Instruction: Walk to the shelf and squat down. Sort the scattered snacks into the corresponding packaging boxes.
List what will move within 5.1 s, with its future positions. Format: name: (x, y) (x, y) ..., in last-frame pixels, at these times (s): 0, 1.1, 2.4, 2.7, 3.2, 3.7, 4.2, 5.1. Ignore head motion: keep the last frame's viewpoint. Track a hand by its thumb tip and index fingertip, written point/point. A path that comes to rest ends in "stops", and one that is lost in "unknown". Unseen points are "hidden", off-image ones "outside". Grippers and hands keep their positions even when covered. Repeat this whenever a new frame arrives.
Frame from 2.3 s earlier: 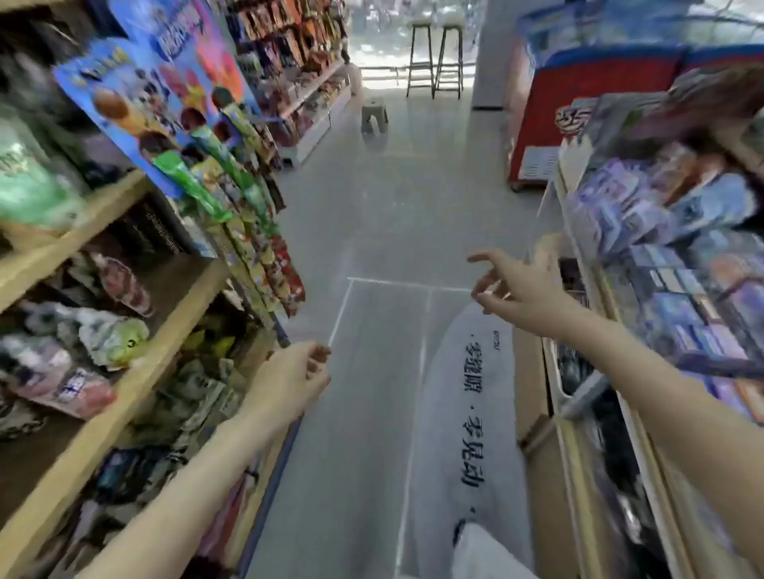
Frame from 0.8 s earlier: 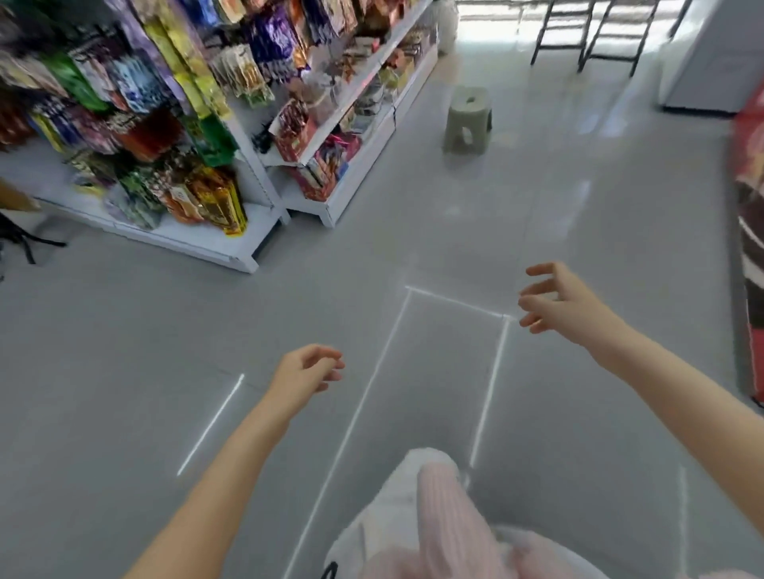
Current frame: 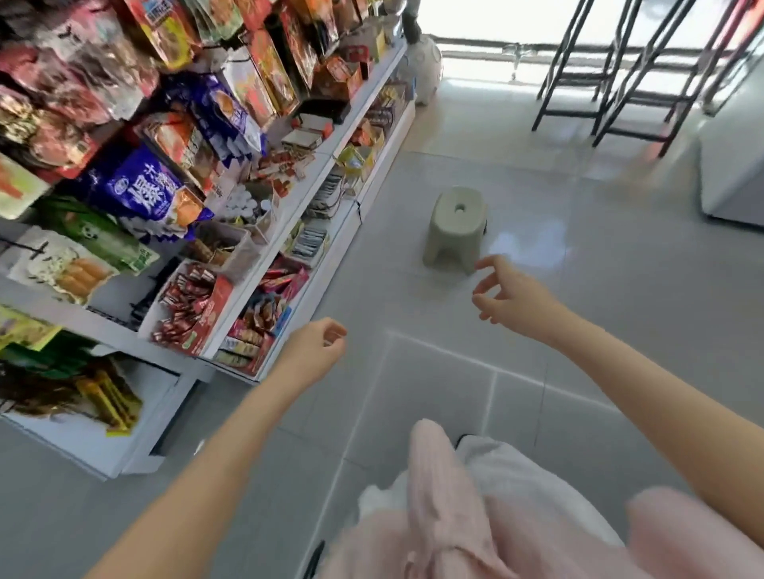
orange and white chocolate bar: hidden hidden (295, 175) (295, 175) (295, 173) (315, 138) (324, 106) (326, 105)
orange and white chocolate bar: hidden hidden (311, 156) (311, 156) (314, 157) (325, 136) (326, 108) (326, 110)
left hand: (339, 338)/(345, 332) (278, 86)/(278, 90) (315, 167)/(298, 160) (306, 171)/(287, 170) (300, 174)/(298, 177) (316, 137)/(313, 134) (315, 143)/(299, 136) (308, 162)/(291, 156)
right hand: (471, 295)/(471, 267) (329, 28)/(322, 27) (338, 133)/(322, 125) (326, 156)/(311, 152) (320, 156)/(312, 154) (327, 134)/(323, 134) (330, 105)/(326, 102) (316, 144)/(309, 145)

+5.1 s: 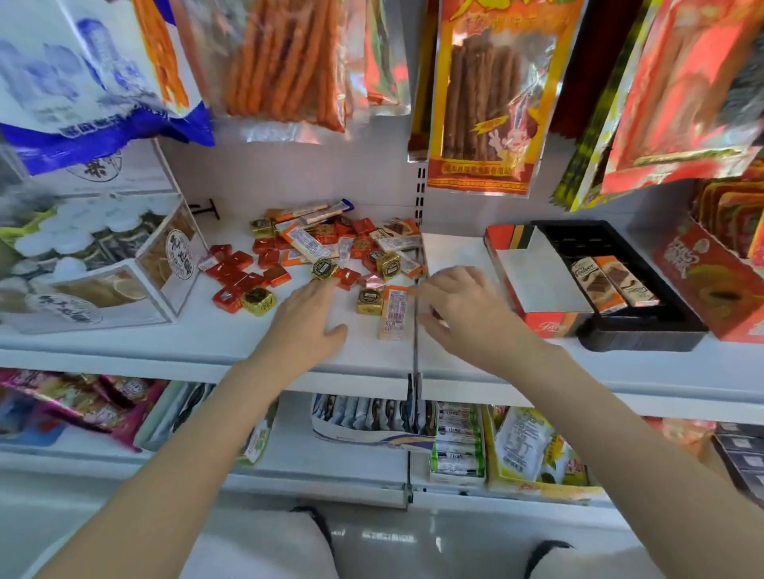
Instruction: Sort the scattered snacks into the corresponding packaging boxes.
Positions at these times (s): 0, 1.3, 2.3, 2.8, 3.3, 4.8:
shallow brown box with white interior: (456, 265) (447, 278) stops
red cardboard display box: (535, 281) (535, 281) (519, 282) stops
orange and white chocolate bar: (395, 312) (642, 289) hidden hidden hidden hidden
gold wrapped square chocolate: (371, 301) (545, 286) (514, 284) (498, 284) stops
gold wrapped square chocolate: (258, 300) (258, 300) (258, 300) (258, 300) (330, 281) (526, 293)
gold wrapped square chocolate: (323, 267) (323, 267) (323, 267) (322, 286) (348, 304) (521, 309)
left hand: (351, 320)/(342, 267) (524, 296)/(524, 281) (400, 300)/(405, 272) (331, 288)/(330, 276) (330, 278)/(320, 261) (502, 290)/(503, 269)
right hand: (423, 313)/(415, 296) (640, 296)/(633, 270) (482, 276)/(473, 264) (375, 276)/(375, 266) (333, 295)/(310, 254) (562, 291)/(544, 273)

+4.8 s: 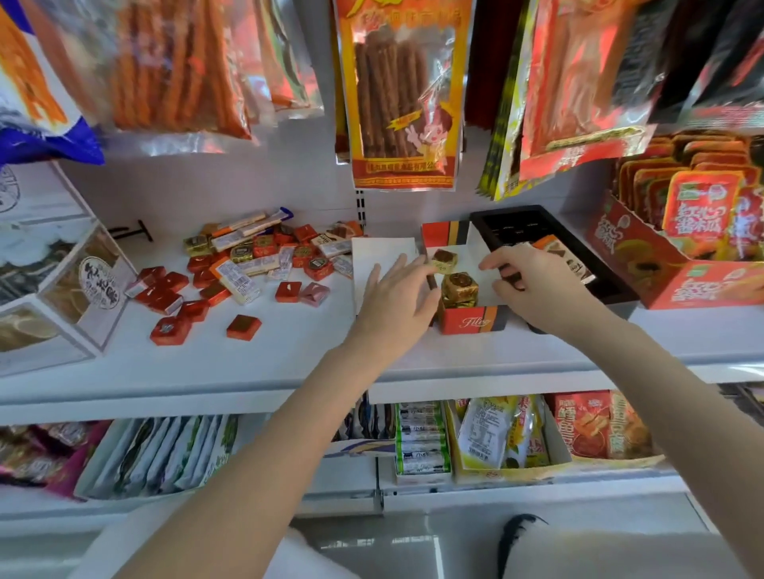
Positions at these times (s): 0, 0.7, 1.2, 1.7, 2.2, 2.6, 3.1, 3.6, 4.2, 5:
shallow brown box with white interior: (382, 267) (382, 267) (382, 267) (382, 267) (382, 267) (382, 267) (384, 281) (402, 290) (404, 296) (404, 296)
red wrapped square chocolate: (243, 327) (220, 330) (211, 317) (334, 291) (375, 292) hidden hidden hidden hidden hidden
red wrapped square chocolate: (288, 291) (288, 291) (297, 285) (401, 267) (403, 308) hidden hidden hidden hidden hidden
red wrapped square chocolate: (314, 294) (311, 299) (296, 295) (390, 308) (390, 308) hidden hidden hidden hidden hidden
orange and white chocolate bar: hidden hidden hidden hidden hidden (335, 247) (335, 247) (335, 247) (329, 255) (320, 267)
orange and white chocolate bar: hidden hidden hidden hidden hidden (342, 267) (342, 267) (334, 271) (325, 276) (351, 301)
orange and white chocolate bar: hidden hidden hidden hidden hidden hidden hidden hidden (267, 315) (240, 287)
left hand: (437, 285)/(439, 263) (242, 338)/(247, 326) (222, 321)/(233, 301) (342, 296)/(355, 277) (368, 286)/(375, 264) (304, 312)/(302, 284) (306, 301)/(305, 263) (349, 297)/(359, 280) (273, 336)/(262, 305) (242, 286)/(244, 256)
right hand: (495, 279)/(479, 263) (309, 297)/(306, 282) (296, 295)/(281, 278) (394, 268)/(388, 257) (425, 284)/(405, 281) (343, 274)/(334, 244) (359, 297)/(347, 269) (376, 297)/(366, 276) (327, 270)/(318, 255) (325, 267)/(328, 260)

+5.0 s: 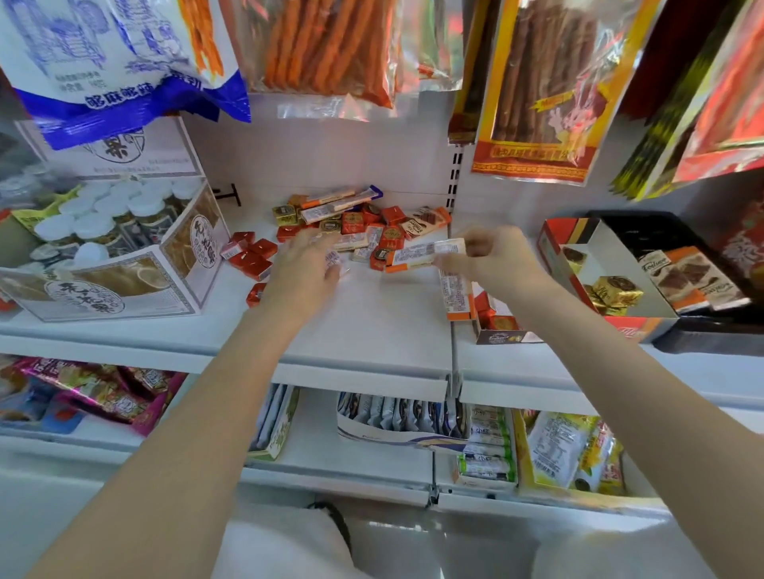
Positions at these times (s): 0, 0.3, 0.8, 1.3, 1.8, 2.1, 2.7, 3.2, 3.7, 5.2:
orange and white chocolate bar: (425, 253) (456, 261) (681, 234) (704, 250) stops
orange and white chocolate bar: (455, 293) (470, 283) (686, 264) (688, 283) (724, 283) (702, 278) (653, 265) stops
orange and white chocolate bar: (334, 263) (384, 257) (500, 243) (682, 252) (697, 265) (678, 268) hidden hidden hidden hidden
large red wrapped chocolate: (257, 295) (257, 295) (257, 295) (257, 295) (257, 295) (257, 295) (267, 295) (275, 295) (429, 273) hidden
large red wrapped chocolate: (381, 258) (381, 258) (381, 258) (381, 258) (381, 258) (381, 258) (383, 250) (395, 296) (584, 247) (621, 278)
left hand: (335, 262)/(339, 232) (359, 286)/(353, 263) (493, 253)/(500, 247) (673, 273)/(680, 240) (693, 280)/(684, 245) (593, 273)/(599, 262) (324, 292)/(314, 252) (289, 307)/(284, 278) (436, 289)/(445, 249) (541, 271)/(547, 240)
right hand: (432, 253)/(435, 246) (465, 239)/(480, 240) (706, 229)/(718, 235) (725, 267)/(738, 258) outside/(725, 267) (711, 258)/(678, 234) (360, 267)/(369, 232) (388, 318)/(380, 296) (587, 235)/(580, 221) (621, 269)/(616, 230)

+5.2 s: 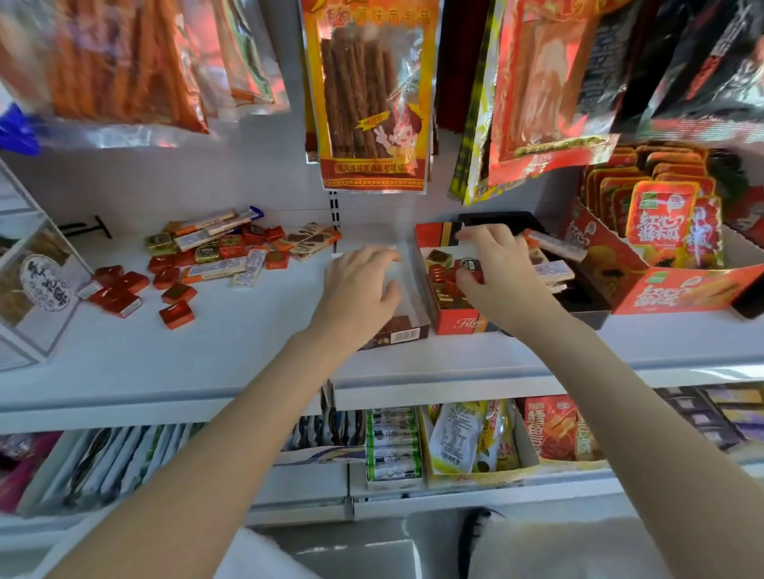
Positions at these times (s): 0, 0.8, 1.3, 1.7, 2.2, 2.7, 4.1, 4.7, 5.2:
red wrapped square chocolate: (177, 314) (197, 319) (177, 315) (145, 310) (186, 335) (226, 310) (334, 279) stops
red wrapped square chocolate: (178, 294) (178, 294) (178, 294) (178, 294) (191, 312) (348, 296) hidden hidden hidden
red wrapped square chocolate: (277, 259) (277, 278) (221, 281) (172, 284) (226, 303) (376, 277) (360, 302) stops
left hand: (395, 274)/(401, 245) (194, 331)/(195, 303) (175, 325)/(179, 304) (122, 331)/(124, 299) (179, 343)/(176, 331) (220, 313)/(210, 299) (363, 342)/(361, 312) (329, 293)/(332, 262) (204, 331)/(193, 283)
right hand: (462, 265)/(457, 230) (265, 285)/(271, 264) (206, 266)/(181, 242) (166, 299)/(153, 279) (207, 323)/(210, 306) (356, 294)/(357, 270) (467, 284)/(462, 265) (401, 272)/(386, 249) (233, 295)/(221, 266)

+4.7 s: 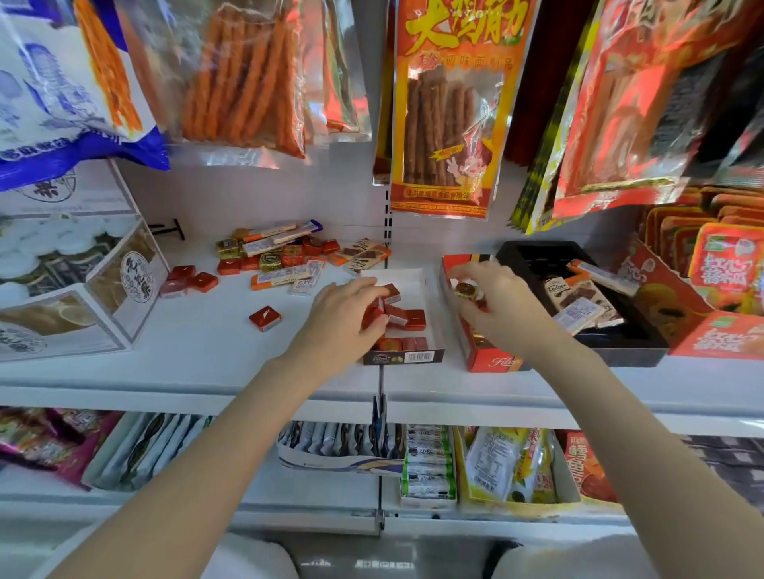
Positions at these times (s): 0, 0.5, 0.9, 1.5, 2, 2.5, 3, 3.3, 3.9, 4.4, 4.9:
red wrapped square chocolate: (265, 318) (265, 318) (265, 318) (273, 323) (390, 312) hidden hidden hidden hidden hidden hidden
orange and white chocolate bar: (282, 276) (282, 276) (283, 301) (324, 314) (472, 284) (587, 276) (575, 282) hidden hidden hidden hidden
orange and white chocolate bar: (575, 316) (575, 316) (575, 316) (575, 316) (575, 316) (575, 316) (555, 324) (565, 324) (516, 313) (524, 308) (578, 289)
left hand: (390, 309)/(392, 280) (268, 333)/(261, 287) (242, 299)/(232, 276) (277, 336)/(286, 299) (387, 316)/(405, 287) (490, 321)/(500, 279) (538, 340)/(539, 311) (534, 339)/(536, 311) (511, 336)/(517, 313) (504, 337)/(512, 312) (518, 335)/(520, 308)
right hand: (460, 295)/(445, 271) (296, 302)/(286, 274) (284, 310)/(292, 286) (318, 302)/(326, 288) (483, 263)/(497, 267) (598, 280)/(604, 266) (561, 323)/(549, 296) (567, 316)/(576, 291) (530, 307)/(529, 301) (526, 321)/(533, 301) (618, 288)/(608, 272)

